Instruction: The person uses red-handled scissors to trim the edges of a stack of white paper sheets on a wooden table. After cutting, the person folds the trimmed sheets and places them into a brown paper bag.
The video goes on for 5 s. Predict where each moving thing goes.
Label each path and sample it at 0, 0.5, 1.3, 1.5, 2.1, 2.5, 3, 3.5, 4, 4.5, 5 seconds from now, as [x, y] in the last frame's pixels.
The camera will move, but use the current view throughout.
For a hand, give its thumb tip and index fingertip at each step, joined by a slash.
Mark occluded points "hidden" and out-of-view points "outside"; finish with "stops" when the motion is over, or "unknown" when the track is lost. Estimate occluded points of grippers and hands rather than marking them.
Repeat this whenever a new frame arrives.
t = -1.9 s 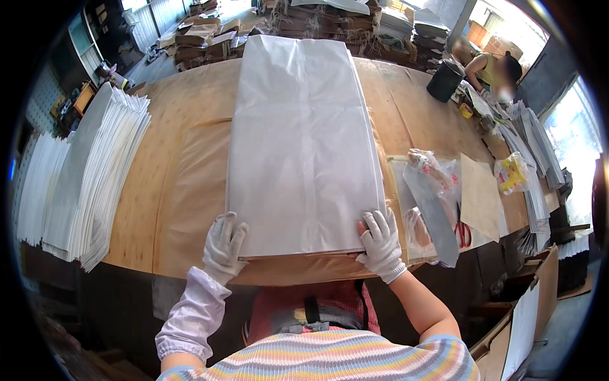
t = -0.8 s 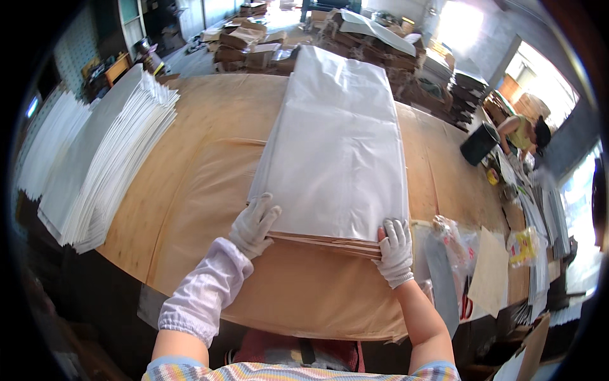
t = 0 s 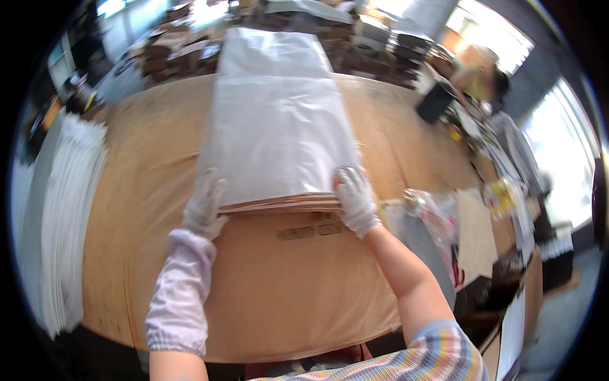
large stack of white paper bags: [278, 119] [286, 108] [283, 110] [283, 107] [285, 115] [282, 115] [200, 229] stops
thin stack of white paper bags: hidden hidden hidden hidden [278, 109] [276, 107] [284, 130] [285, 232] stops
left hand: [224, 216]/[225, 181] [220, 201]/[222, 167] [207, 159]/[190, 156] [208, 157]/[196, 161] [211, 152]/[202, 160] [209, 151]/[192, 158] [195, 180]/[205, 191] [223, 344]/[199, 322] [252, 286]/[242, 247] [236, 163]/[224, 137] [246, 341]/[238, 313]
right hand: [340, 188]/[339, 182] [332, 175]/[333, 172] [333, 160]/[348, 149] [337, 160]/[347, 152] [345, 150]/[348, 159] [341, 152]/[341, 154] [374, 183]/[378, 190] [383, 323]/[395, 302] [333, 268]/[339, 235] [321, 189]/[330, 162] [348, 332]/[352, 308]

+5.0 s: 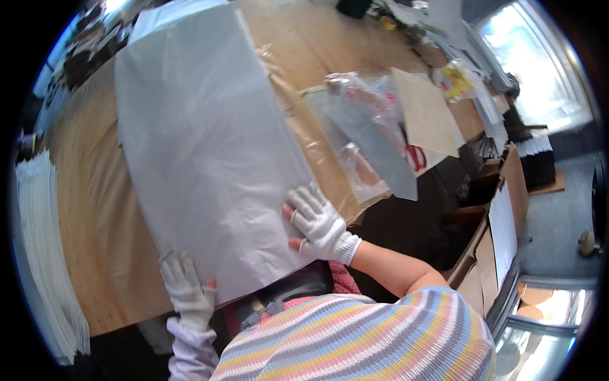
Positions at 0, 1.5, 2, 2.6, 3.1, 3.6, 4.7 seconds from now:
left hand: [204, 279]/[182, 250] outside/[121, 355] [192, 378]/[140, 341] [194, 305]/[163, 274] [199, 301]/[167, 270] [190, 301]/[157, 262] [176, 267]/[177, 245]
right hand: [295, 238]/[288, 209] [316, 360]/[274, 322] outside/[299, 369] [344, 319]/[329, 305] [346, 293]/[341, 283] [361, 277]/[353, 264] [309, 199]/[308, 189]

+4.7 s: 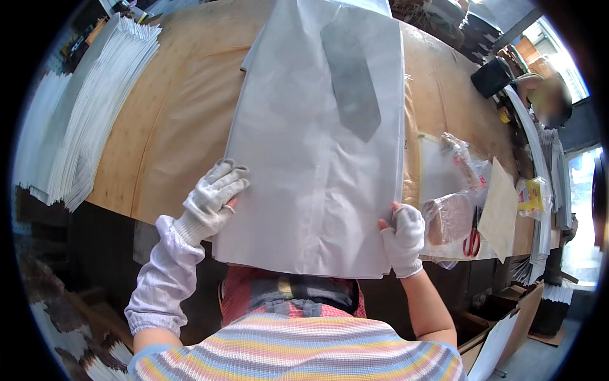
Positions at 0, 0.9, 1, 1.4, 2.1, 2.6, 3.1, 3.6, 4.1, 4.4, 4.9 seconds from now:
white paper bag with brown lining: [316, 133] [317, 136] [315, 137] [313, 113] [310, 142] [313, 123] [316, 125] [312, 120] [311, 125] [310, 123] [317, 117]
left hand: [228, 200]/[245, 183] [215, 198]/[233, 183] [219, 203]/[233, 194] [224, 190]/[227, 187] [224, 216]/[228, 206] [228, 174]/[225, 180] [228, 174]/[226, 180] [232, 173]/[228, 180] [233, 172]/[229, 181] [232, 171]/[228, 178] [292, 208]/[309, 167]
right hand: [380, 224]/[386, 215] [380, 223]/[383, 224] [379, 223]/[383, 225] [392, 215]/[391, 210] [378, 233]/[381, 229] [388, 203]/[388, 208] [376, 185]/[417, 140] [386, 194]/[404, 180] [394, 205]/[396, 208] [386, 202]/[392, 188] [299, 190]/[303, 160]

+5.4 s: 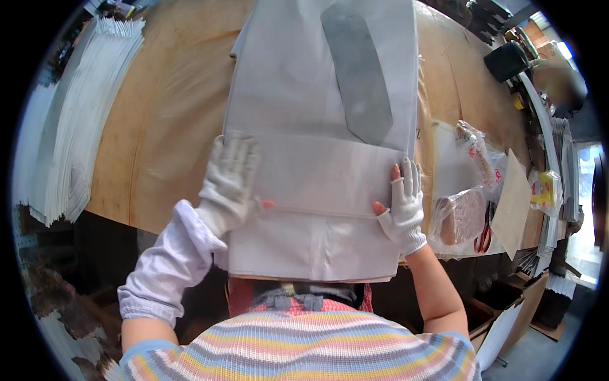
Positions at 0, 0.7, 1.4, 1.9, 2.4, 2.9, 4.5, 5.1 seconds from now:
white paper bag with brown lining: [319, 110] [315, 114] [327, 125] [345, 154] [334, 160] [327, 151] [325, 139] [316, 143]
left hand: [269, 200]/[262, 144] [271, 255]/[281, 209] [291, 287]/[277, 241] [307, 246]/[313, 222] [299, 261]/[301, 248] [366, 228]/[378, 210] [336, 187]/[349, 158] [213, 199]/[239, 169]
right hand: [373, 201]/[397, 165] [341, 252]/[373, 207] [356, 256]/[357, 248] [345, 281]/[346, 275] [428, 245]/[404, 204] [390, 220]/[388, 185] [340, 295]/[333, 265] [332, 189]/[339, 155]

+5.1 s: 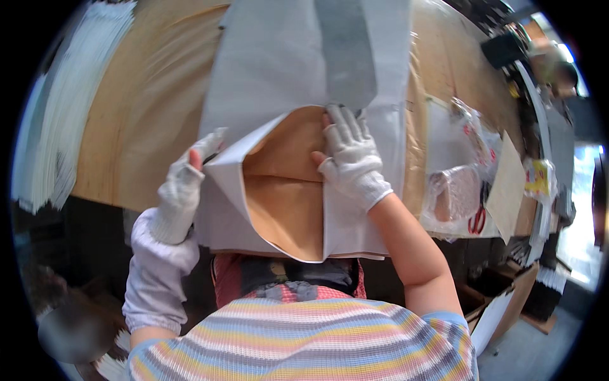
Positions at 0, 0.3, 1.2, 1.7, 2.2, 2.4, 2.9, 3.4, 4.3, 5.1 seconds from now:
white paper bag with brown lining: [304, 110] [290, 109] [293, 105] [303, 100] [291, 108] [301, 104] [301, 99] [295, 97] [317, 103] [307, 97]
gray metal template plate: [346, 50] [346, 50] [346, 50] [346, 50] [346, 50] [345, 43] [287, 185] [280, 182] [297, 181] [288, 181]
left hand: [193, 163]/[223, 136] [170, 160]/[215, 137] [237, 190]/[230, 148] [254, 187]/[240, 141] [257, 206]/[252, 154] [269, 199]/[271, 143] [245, 204]/[214, 160] [253, 221]/[246, 187] [239, 220]/[246, 189] [245, 200]/[247, 197]
right hand: [321, 159]/[329, 124] [277, 200]/[260, 185] [242, 200]/[239, 183] [275, 119]/[275, 105] [309, 84]/[328, 73] [343, 59]/[370, 54] [353, 173]/[352, 167] [337, 161]/[338, 157] [294, 208]/[298, 169] [347, 216]/[343, 207]

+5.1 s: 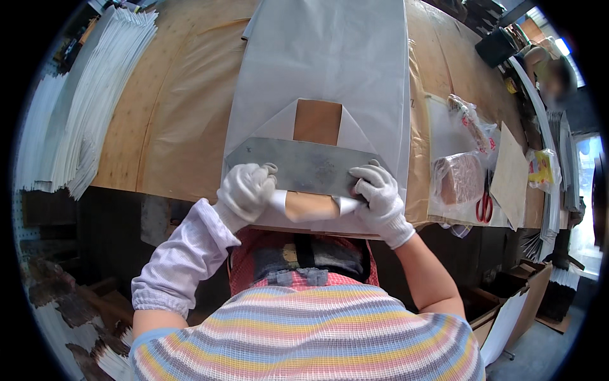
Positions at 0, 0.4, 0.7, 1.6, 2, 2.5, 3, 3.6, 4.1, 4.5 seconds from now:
white paper bag with brown lining: [322, 95] [325, 87] [325, 83] [322, 87] [326, 89] [322, 89] [197, 77] [170, 107] stops
gray metal template plate: [306, 167] [313, 145] [310, 151] [304, 165] [297, 165] [355, 83] [282, 58] [273, 81] [281, 84] [287, 59]
left hand: [266, 187]/[268, 183] [275, 156]/[268, 125] [282, 160]/[293, 144] [244, 168]/[236, 145] [244, 172]/[235, 145] [234, 155]/[234, 152] [111, 129]/[112, 121] [114, 200]/[101, 197] [124, 214]/[113, 199] [204, 176]/[206, 155]
right hand: [360, 200]/[357, 190] [356, 172]/[375, 148] [341, 175]/[346, 152] [360, 162]/[380, 137] [349, 179]/[368, 152] [388, 163]/[393, 142] [259, 119]/[257, 119] [309, 158]/[305, 124] [313, 145]/[316, 116] [324, 116]/[326, 94]

